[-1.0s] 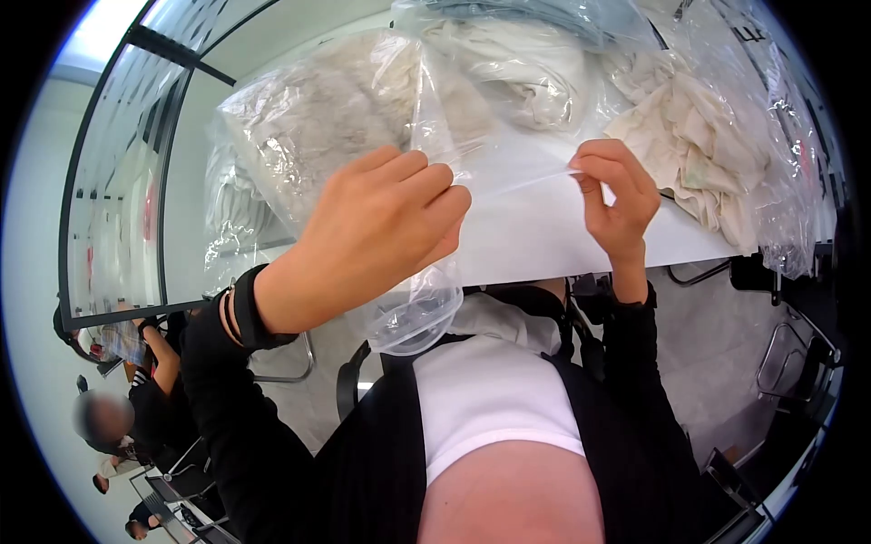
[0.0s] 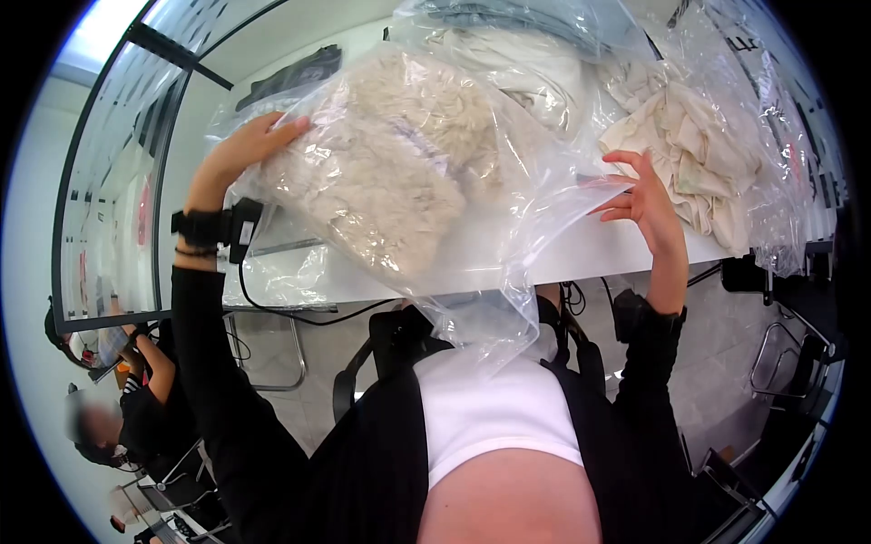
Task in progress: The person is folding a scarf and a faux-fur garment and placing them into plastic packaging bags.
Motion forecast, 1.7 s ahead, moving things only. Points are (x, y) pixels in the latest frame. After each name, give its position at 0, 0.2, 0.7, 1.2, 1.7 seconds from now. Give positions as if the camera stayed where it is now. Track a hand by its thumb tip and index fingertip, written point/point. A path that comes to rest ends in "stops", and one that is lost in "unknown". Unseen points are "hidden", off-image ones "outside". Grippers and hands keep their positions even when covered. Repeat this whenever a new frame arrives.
clear plastic bag with beige faux-fur garment: (401, 170) (401, 170) (458, 101) (451, 127) (454, 143)
left hand: (309, 128)/(297, 131) (314, 124)/(316, 118) (373, 34)/outside (458, 268)/(453, 232) (434, 262)/(432, 265)
right hand: (635, 154)/(604, 160) (591, 181)/(575, 158) (592, 202)/(581, 188) (564, 235)/(566, 210) (602, 210)/(617, 205)

